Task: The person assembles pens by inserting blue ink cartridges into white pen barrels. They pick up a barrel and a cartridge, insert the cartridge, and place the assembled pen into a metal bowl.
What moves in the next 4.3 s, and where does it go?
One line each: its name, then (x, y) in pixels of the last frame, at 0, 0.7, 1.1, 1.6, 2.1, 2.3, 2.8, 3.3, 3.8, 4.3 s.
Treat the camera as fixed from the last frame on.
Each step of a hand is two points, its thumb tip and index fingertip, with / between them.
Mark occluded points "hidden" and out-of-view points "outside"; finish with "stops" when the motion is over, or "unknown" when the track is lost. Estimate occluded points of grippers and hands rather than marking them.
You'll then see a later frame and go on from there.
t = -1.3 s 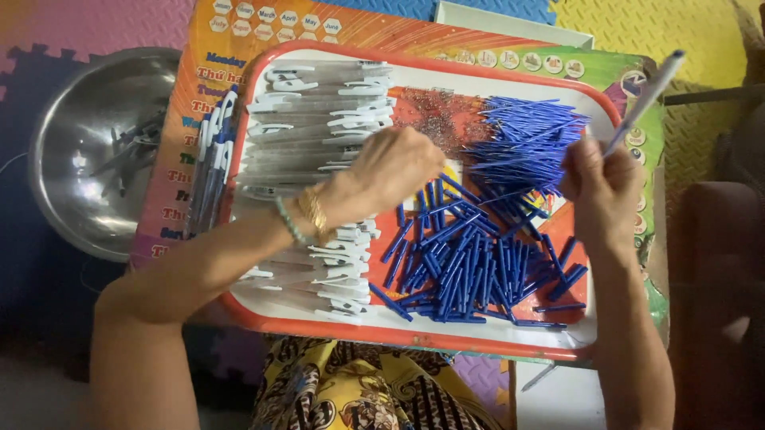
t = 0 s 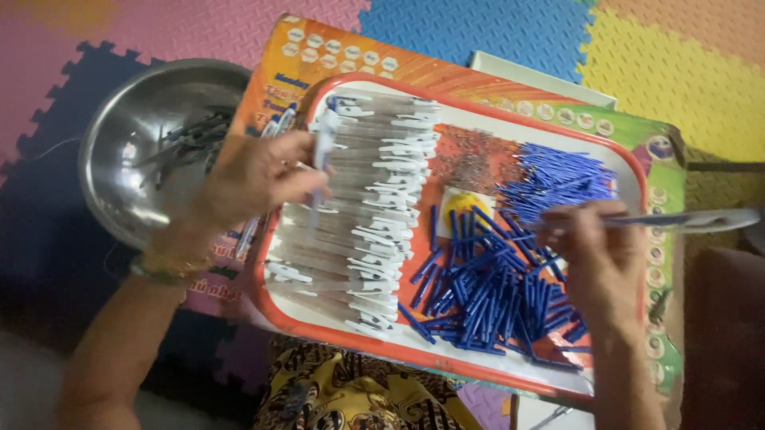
white and clear pen with blue button: (669, 220) (566, 238) (543, 266) (578, 197) (668, 159) (620, 225) (556, 190) (656, 167) (656, 174) (399, 308)
clear pen barrel with white grip: (322, 167) (439, 227) (439, 227) (439, 254) (426, 299) (412, 293) (436, 270) (400, 157) (420, 138) (295, 273)
blue pen plunger: (332, 105) (467, 173) (466, 168) (492, 205) hidden hidden hidden hidden hidden hidden
thin blue ink cartridge: hidden hidden hidden hidden (484, 249) (476, 240) (505, 236) hidden hidden hidden
left hand: (323, 182)/(335, 176) (445, 239)/(461, 207) (447, 235)/(460, 208) (452, 261)/(473, 227) (434, 297)/(471, 240) (424, 288)/(462, 234) (447, 279)/(485, 233) (416, 163)/(425, 164) (414, 138)/(419, 140) (352, 296)/(328, 280)
right hand: (574, 213)/(573, 220) (464, 223)/(470, 216) (458, 225)/(464, 224) (514, 204)/(497, 193) (610, 187)/(586, 206) (581, 254)/(571, 268) (533, 222)/(524, 230) (614, 186)/(597, 192) (630, 192)/(622, 186) (420, 323)/(413, 294)

